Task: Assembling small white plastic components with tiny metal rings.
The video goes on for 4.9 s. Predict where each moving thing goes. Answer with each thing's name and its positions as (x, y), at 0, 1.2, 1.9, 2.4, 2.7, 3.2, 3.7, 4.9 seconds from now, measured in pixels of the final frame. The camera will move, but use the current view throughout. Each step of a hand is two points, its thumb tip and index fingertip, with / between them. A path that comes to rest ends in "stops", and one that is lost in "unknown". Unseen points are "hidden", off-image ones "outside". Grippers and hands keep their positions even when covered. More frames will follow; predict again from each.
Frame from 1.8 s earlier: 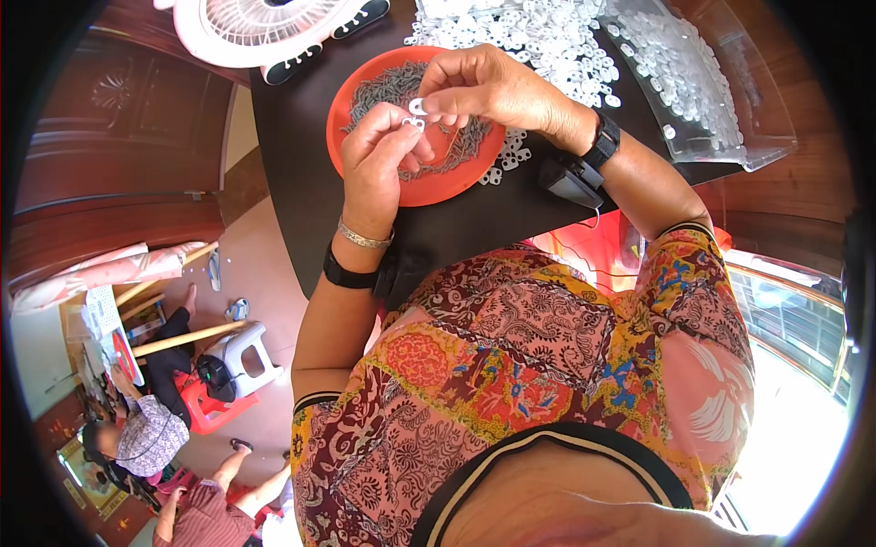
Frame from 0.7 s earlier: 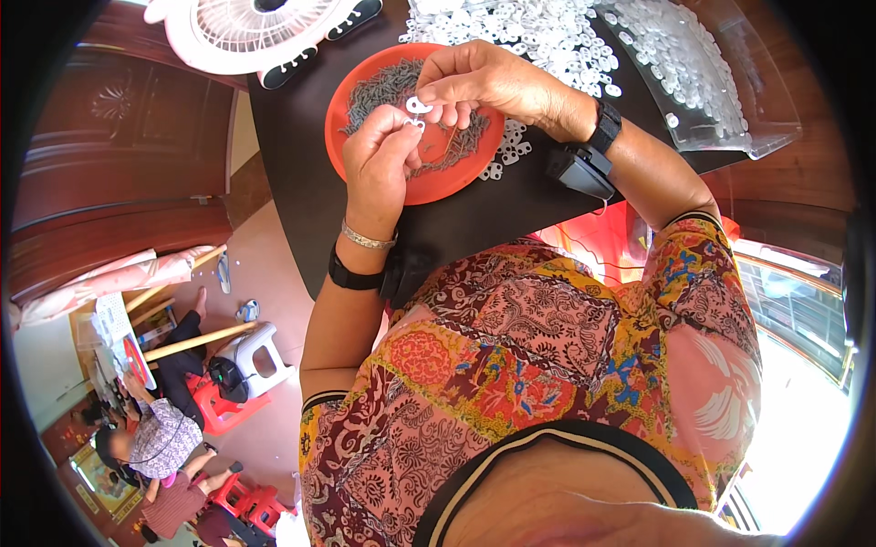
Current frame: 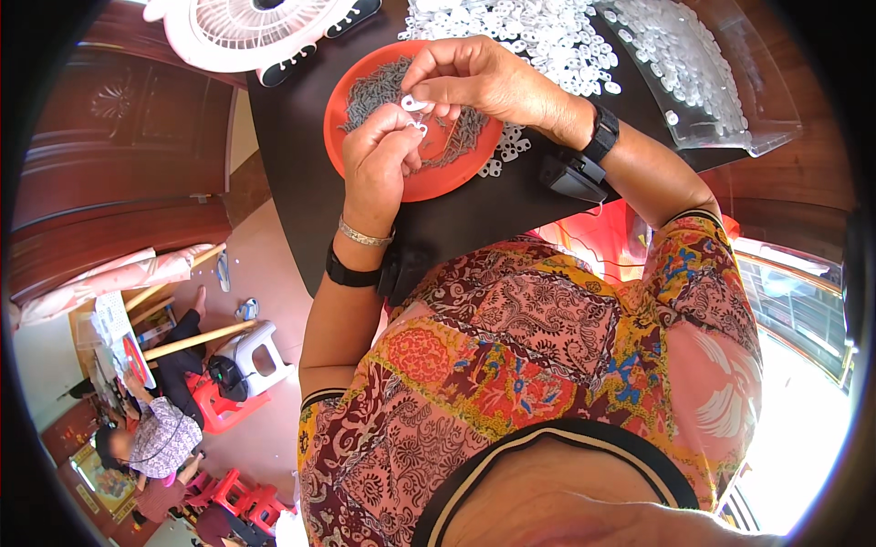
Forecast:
white oval plastic shell: (412, 103) (405, 111) (410, 110) (413, 115) (415, 116) (408, 122) (407, 120) (419, 116)
left hand: (411, 129)/(415, 143) (404, 123)/(409, 142) (398, 115)/(417, 118) (393, 112)/(413, 121) (394, 116)/(415, 124) (384, 122)/(404, 143) (384, 119)/(402, 127) (400, 117)/(420, 116)
right hand: (417, 93)/(408, 96) (417, 108)/(408, 109) (424, 130)/(406, 112) (419, 138)/(403, 109) (419, 139)/(409, 115) (411, 146)/(406, 136) (407, 131)/(383, 110) (424, 132)/(381, 98)

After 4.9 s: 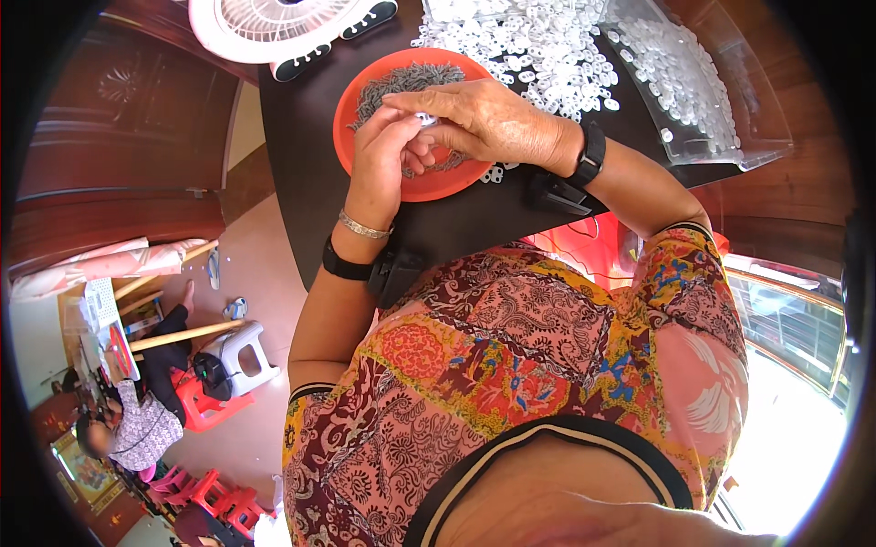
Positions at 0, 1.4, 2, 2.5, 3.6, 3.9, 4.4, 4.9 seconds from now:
white oval plastic shell: (426, 119) hidden (421, 115) hidden (412, 112) (405, 111) (381, 103) (388, 106)
left hand: (407, 119)/(426, 119) (407, 109)/(424, 122) (410, 114)/(427, 120) (414, 118)/(429, 131) (403, 120)/(412, 130) (397, 118)/(408, 127) (370, 108)/(389, 119) (379, 111)/(398, 126)
right hand: (430, 135)/(391, 98) (421, 129)/(404, 98) (427, 137)/(411, 103) (428, 143)/(434, 123) (419, 136)/(418, 121) (416, 126)/(427, 134) (416, 120)/(418, 138) (420, 117)/(418, 137)

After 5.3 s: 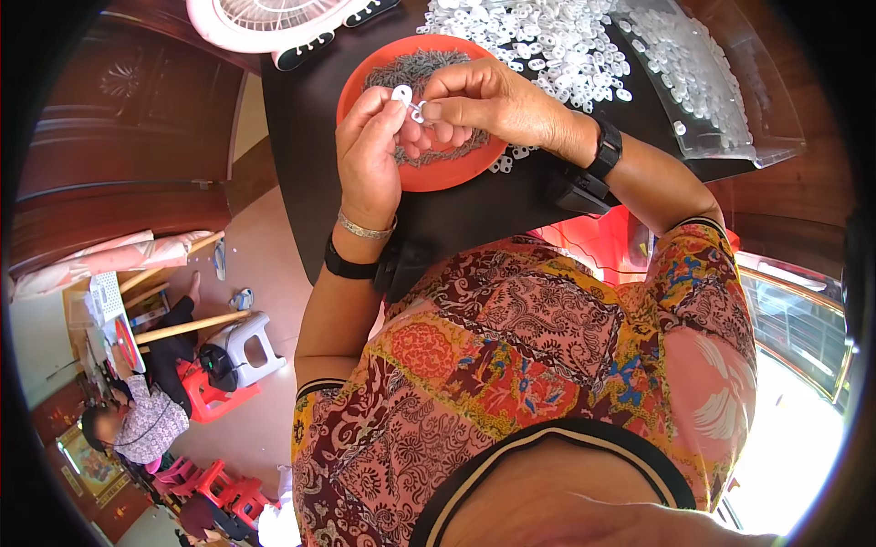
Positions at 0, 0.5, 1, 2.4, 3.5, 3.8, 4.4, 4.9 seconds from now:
white oval plastic shell: (401, 94) (404, 97) (411, 101) (428, 115) stops
left hand: (394, 101)/(414, 110) (397, 105)/(410, 119) (402, 109)/(412, 122) (410, 115)/(426, 131) (413, 112)/(436, 125) (411, 113)/(436, 124) (407, 110)/(432, 118) (409, 112)/(424, 135)
right hand: (427, 111)/(431, 127) (429, 112)/(434, 123) (429, 112)/(434, 123) (436, 141)/(425, 123) (436, 135)/(432, 120) (435, 138)/(430, 120) (430, 137)/(421, 114) (429, 145)/(429, 122)

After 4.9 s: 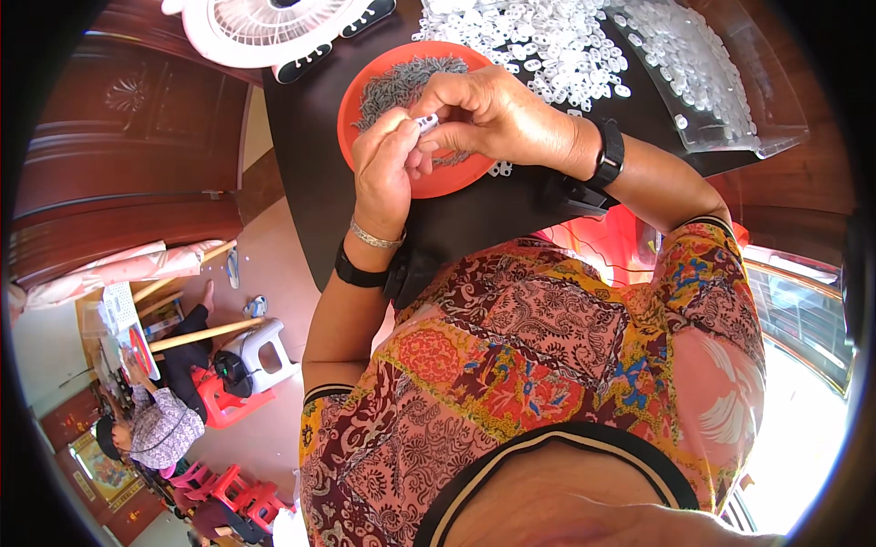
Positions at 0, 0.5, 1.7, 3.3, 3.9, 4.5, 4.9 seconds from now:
small white plastic insert: hidden hidden hidden (437, 59) (402, 86) (390, 86) (391, 84)
left hand: (407, 121)/(423, 143) (409, 128)/(425, 150) (409, 101)/(420, 122) (409, 71)/(444, 92) (396, 89)/(407, 100) (385, 90)/(393, 100) (386, 87)/(394, 99)
right hand: (427, 153)/(427, 130) (429, 150)/(423, 134) (563, 21)/(563, 9) (444, 54)/(443, 49) (427, 81)/(423, 74) (482, 36)/(483, 29) (488, 38)/(484, 32)

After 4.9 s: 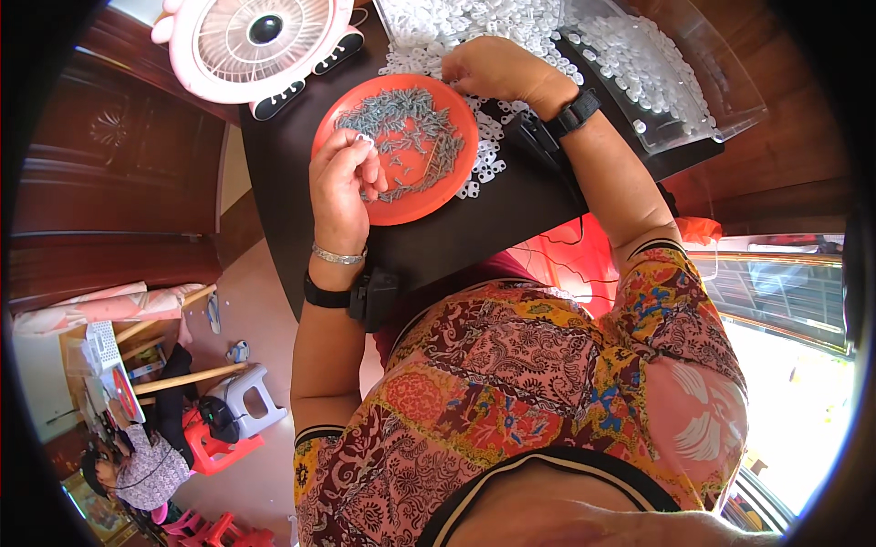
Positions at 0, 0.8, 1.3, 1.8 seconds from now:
right hand: (457, 84)/(452, 78) (455, 59)/(450, 54) (413, 167)/(402, 164) (410, 133)/(404, 126)

